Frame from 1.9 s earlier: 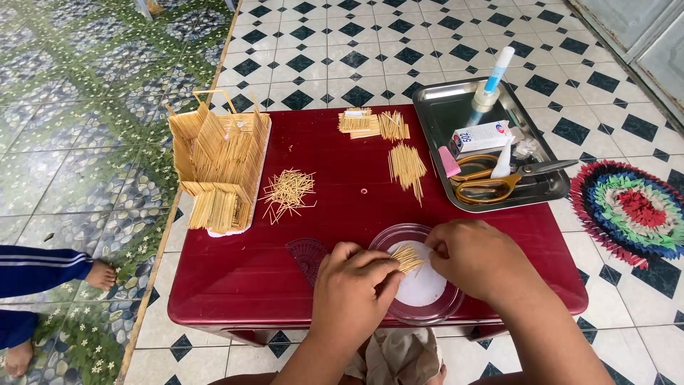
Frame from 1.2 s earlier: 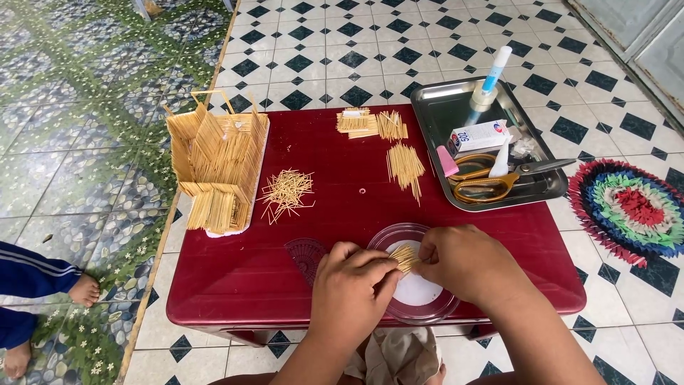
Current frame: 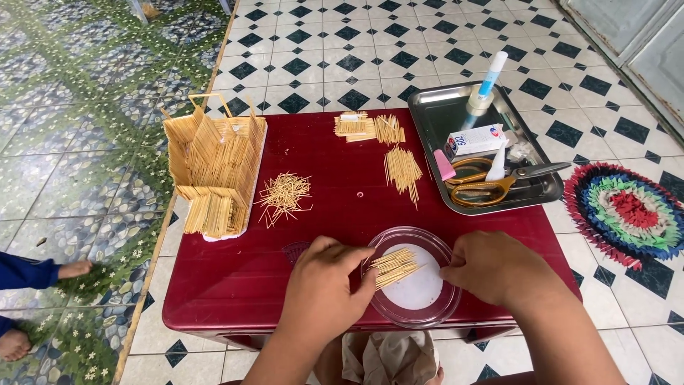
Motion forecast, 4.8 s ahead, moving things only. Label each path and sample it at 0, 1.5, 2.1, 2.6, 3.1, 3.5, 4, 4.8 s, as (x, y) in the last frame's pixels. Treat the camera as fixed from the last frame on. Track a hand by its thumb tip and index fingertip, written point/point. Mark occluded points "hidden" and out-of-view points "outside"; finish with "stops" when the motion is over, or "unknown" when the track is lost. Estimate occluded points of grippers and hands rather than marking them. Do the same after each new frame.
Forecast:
clear round plastic dish: (411, 277) (501, 257) stops
small bunch of toothpicks: (393, 267) (475, 254) stops
clear plastic protractor: (297, 255) hidden (374, 269) (511, 206) (521, 257) (508, 256) stops
left hand: (375, 271)/(372, 249) (367, 355)/(337, 246) (376, 260)/(375, 246) (356, 250)/(355, 229) (358, 251)/(359, 233) (351, 247)/(352, 227) (320, 223)/(325, 233) (328, 235)/(304, 181)
right hand: (442, 270)/(453, 276) (494, 181)/(479, 182) (401, 259)/(388, 239) (524, 215)/(528, 200) (526, 250)/(534, 241) (529, 211)/(539, 213) (434, 203)/(442, 248) (439, 213)/(411, 176)

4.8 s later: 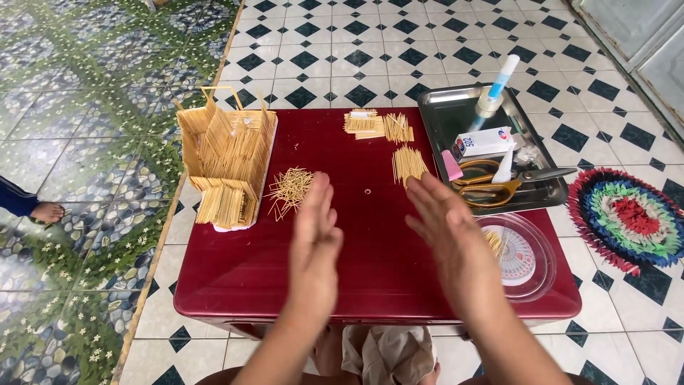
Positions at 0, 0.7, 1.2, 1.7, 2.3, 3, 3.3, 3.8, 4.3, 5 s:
left hand: (340, 229)/(319, 176) (389, 263)/(364, 203) (312, 260)/(339, 208) (245, 227)/(321, 188) (240, 228)/(328, 178) (249, 232)/(336, 182) (250, 232)/(336, 182) (251, 228)/(337, 182) (252, 232)/(338, 186) (272, 239)/(355, 194)
right hand: (451, 212)/(422, 175) (412, 276)/(384, 208) (318, 347)/(326, 250) (281, 371)/(296, 274) (335, 319)/(324, 276) (348, 308)/(333, 276) (348, 309)/(331, 281) (357, 295)/(347, 266) (337, 307)/(327, 289) (349, 295)/(344, 276)

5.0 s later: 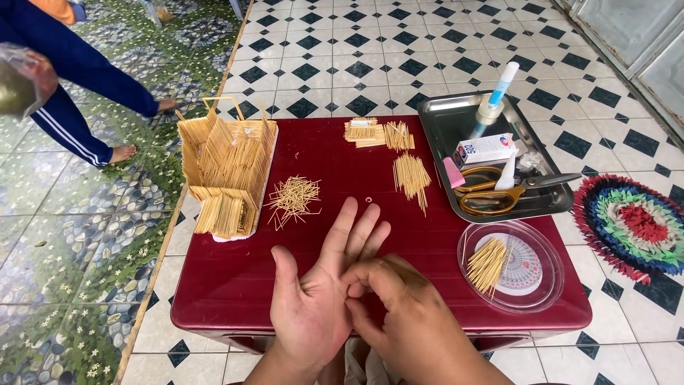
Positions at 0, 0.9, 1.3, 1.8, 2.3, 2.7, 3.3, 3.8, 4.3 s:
left hand: (272, 250)/(356, 203) (272, 253)/(356, 202) (273, 253)/(354, 202) (263, 247)/(345, 196) (259, 244)/(344, 195) (293, 231)/(338, 193) (323, 235)/(357, 256) (365, 252)/(383, 247) (369, 251)/(388, 250)
right hand: (351, 307)/(346, 287) (358, 294)/(370, 313) (362, 295)/(373, 315) (362, 298)/(378, 314) (372, 301)/(388, 290) (364, 318)/(355, 288) (395, 271)/(410, 295) (526, 247)/(530, 253) (480, 251)/(511, 266)

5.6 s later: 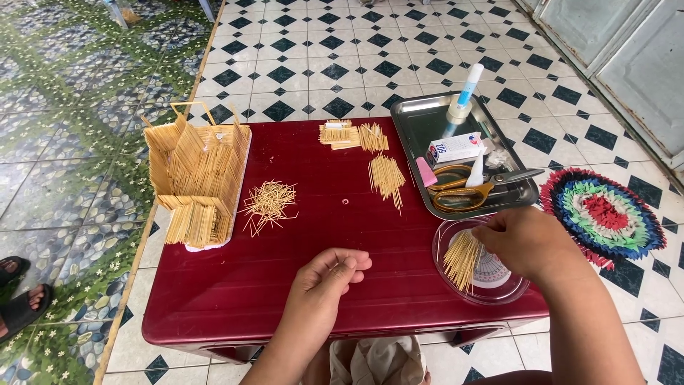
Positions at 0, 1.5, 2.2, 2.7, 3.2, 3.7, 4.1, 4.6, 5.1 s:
pink nail clipper: (426, 171) (426, 171) (425, 172) (395, 219) (389, 200) (389, 190) (392, 185) (393, 181) (370, 135)
right hand: (477, 230)/(488, 253) (415, 196)/(423, 180) (419, 190)/(428, 188) (406, 226)/(403, 216) (401, 203)/(398, 195) (400, 192)/(400, 185) (402, 191)/(403, 183) (398, 188)/(403, 172) (364, 137)/(377, 136)

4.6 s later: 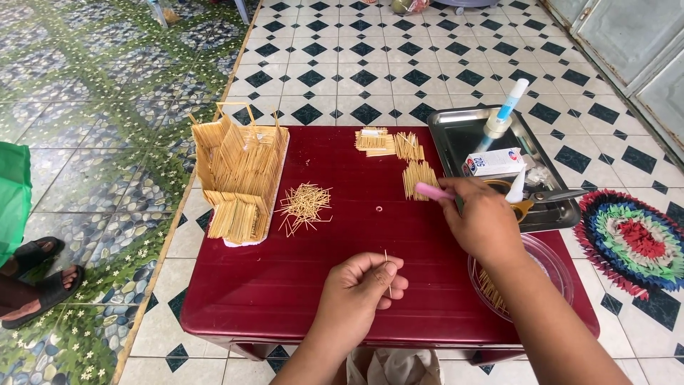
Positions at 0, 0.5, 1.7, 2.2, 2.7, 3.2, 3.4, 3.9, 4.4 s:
pink nail clipper: (435, 192) (411, 145) (424, 155) (417, 158) (419, 161) (459, 215) (459, 248) (414, 272) (425, 254)
left hand: (393, 265)/(402, 264) (394, 266)/(404, 266) (396, 268)/(406, 268) (396, 268)/(406, 267) (396, 266)/(405, 266) (385, 266)/(394, 251) (390, 270)/(392, 264) (396, 276)/(403, 273) (395, 275)/(401, 273)
right hand: (436, 200)/(441, 183) (403, 146)/(415, 145) (432, 158)/(432, 151) (426, 158)/(421, 154) (425, 161)/(423, 157) (469, 224)/(457, 218) (475, 255)/(446, 240) (419, 277)/(409, 289) (432, 259)/(421, 271)

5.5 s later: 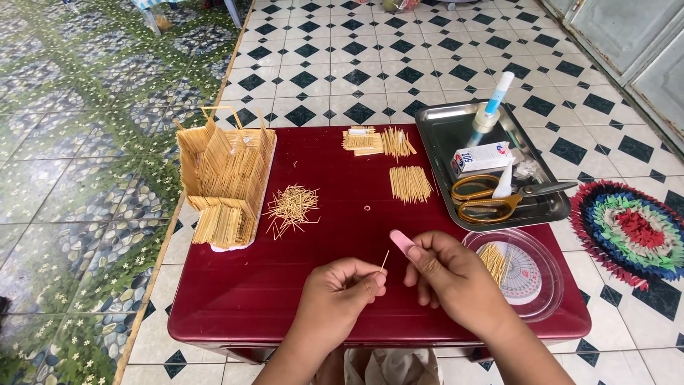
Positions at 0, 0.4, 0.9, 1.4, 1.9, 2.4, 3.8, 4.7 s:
pink nail clipper: (405, 244) (406, 246) (407, 244) (411, 242) (391, 263) (391, 268) (401, 253) (403, 284)
right hand: (412, 250)/(406, 261) (411, 253)/(409, 260) (412, 250)/(408, 260) (418, 248)/(409, 248) (397, 270)/(390, 275) (394, 271)/(393, 281) (403, 258)/(402, 270) (380, 311)/(383, 252)

